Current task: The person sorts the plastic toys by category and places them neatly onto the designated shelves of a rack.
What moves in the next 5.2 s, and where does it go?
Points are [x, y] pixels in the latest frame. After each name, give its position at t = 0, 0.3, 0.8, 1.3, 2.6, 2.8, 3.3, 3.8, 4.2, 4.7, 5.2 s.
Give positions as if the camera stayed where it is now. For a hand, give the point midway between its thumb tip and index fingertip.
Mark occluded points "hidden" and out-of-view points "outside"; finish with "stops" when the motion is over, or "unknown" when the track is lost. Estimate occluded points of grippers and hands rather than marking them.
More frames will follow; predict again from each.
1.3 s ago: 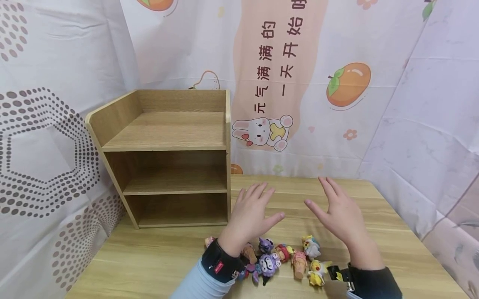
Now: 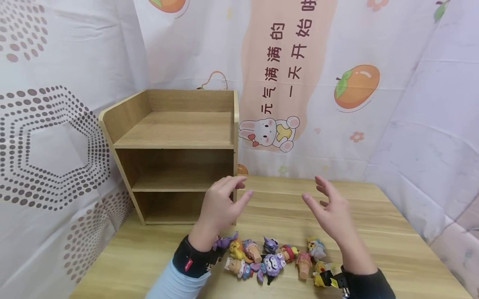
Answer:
left hand: [253, 187] [231, 177] [195, 166] [168, 162] [131, 163] [130, 164] [130, 166] [129, 169] [129, 173] [129, 170] [132, 180]
right hand: [314, 186] [296, 186] [272, 183] [261, 181] [241, 175] [239, 175] [234, 175] [238, 174] [238, 174] [237, 174] [241, 175]

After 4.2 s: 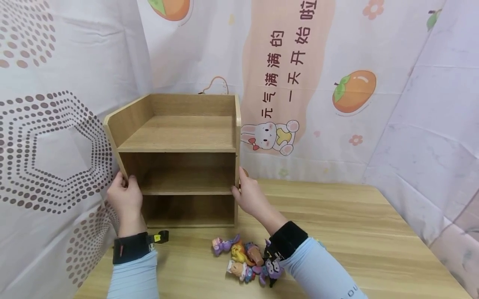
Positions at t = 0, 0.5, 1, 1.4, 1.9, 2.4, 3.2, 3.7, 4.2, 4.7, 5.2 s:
wooden three-tier rack: [183, 162] [185, 163] [189, 163] [196, 164] [209, 163] [226, 164] [245, 165] [257, 166] [268, 167] [276, 167] [277, 167]
left hand: [132, 176] [132, 173] [135, 183] [147, 177] [160, 174] [176, 174] [194, 177] [204, 178] [215, 179] [220, 179] [222, 179]
right hand: [239, 177] [238, 177] [242, 178] [250, 179] [263, 184] [278, 185] [298, 188] [309, 191] [322, 194] [328, 196] [330, 196]

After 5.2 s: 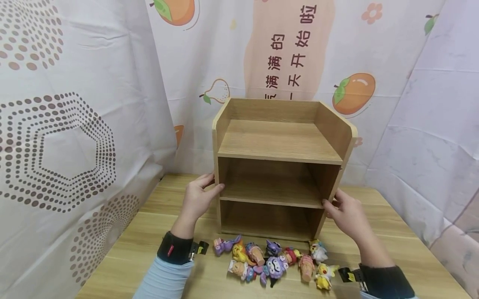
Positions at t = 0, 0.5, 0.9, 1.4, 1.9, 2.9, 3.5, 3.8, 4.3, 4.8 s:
right hand: [330, 196] [331, 194] [331, 192] [331, 192] [332, 190] [344, 186] [339, 199] [333, 207] [323, 220] [313, 231]

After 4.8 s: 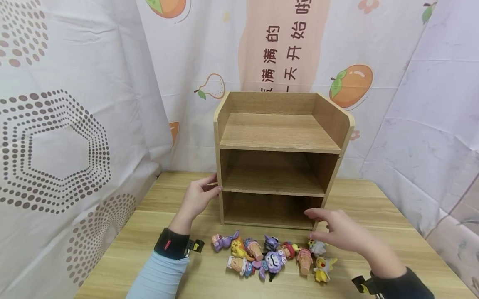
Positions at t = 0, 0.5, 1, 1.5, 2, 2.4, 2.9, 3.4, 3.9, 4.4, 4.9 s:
red and yellow ice-cream cone figure: [289, 249] [289, 249] [289, 249] [289, 249] [288, 248] [288, 247] [288, 245] [288, 239] [289, 228] [288, 220] [283, 213]
right hand: [311, 226] [300, 237] [295, 245] [293, 251] [294, 255] [295, 256] [294, 255] [291, 244] [291, 229] [291, 220] [287, 213]

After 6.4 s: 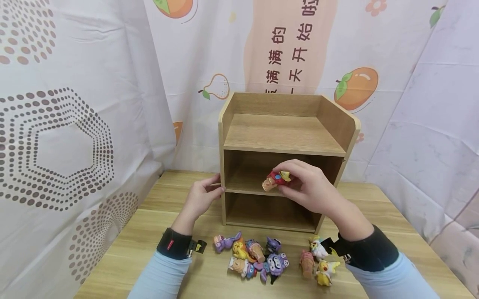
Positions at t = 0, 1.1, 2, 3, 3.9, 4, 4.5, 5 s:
red and yellow ice-cream cone figure: [276, 179] [271, 147] [260, 132] [251, 131] [247, 129] stops
right hand: [281, 181] [276, 148] [263, 131] [254, 129] [249, 131] stops

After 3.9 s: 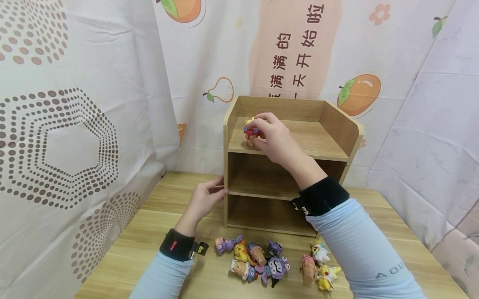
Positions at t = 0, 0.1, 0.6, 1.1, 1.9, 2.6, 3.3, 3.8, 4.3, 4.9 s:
right hand: [253, 134] [253, 133] [253, 130] [251, 132] [260, 127] [279, 139] [277, 176] [278, 194] [282, 210] [297, 226]

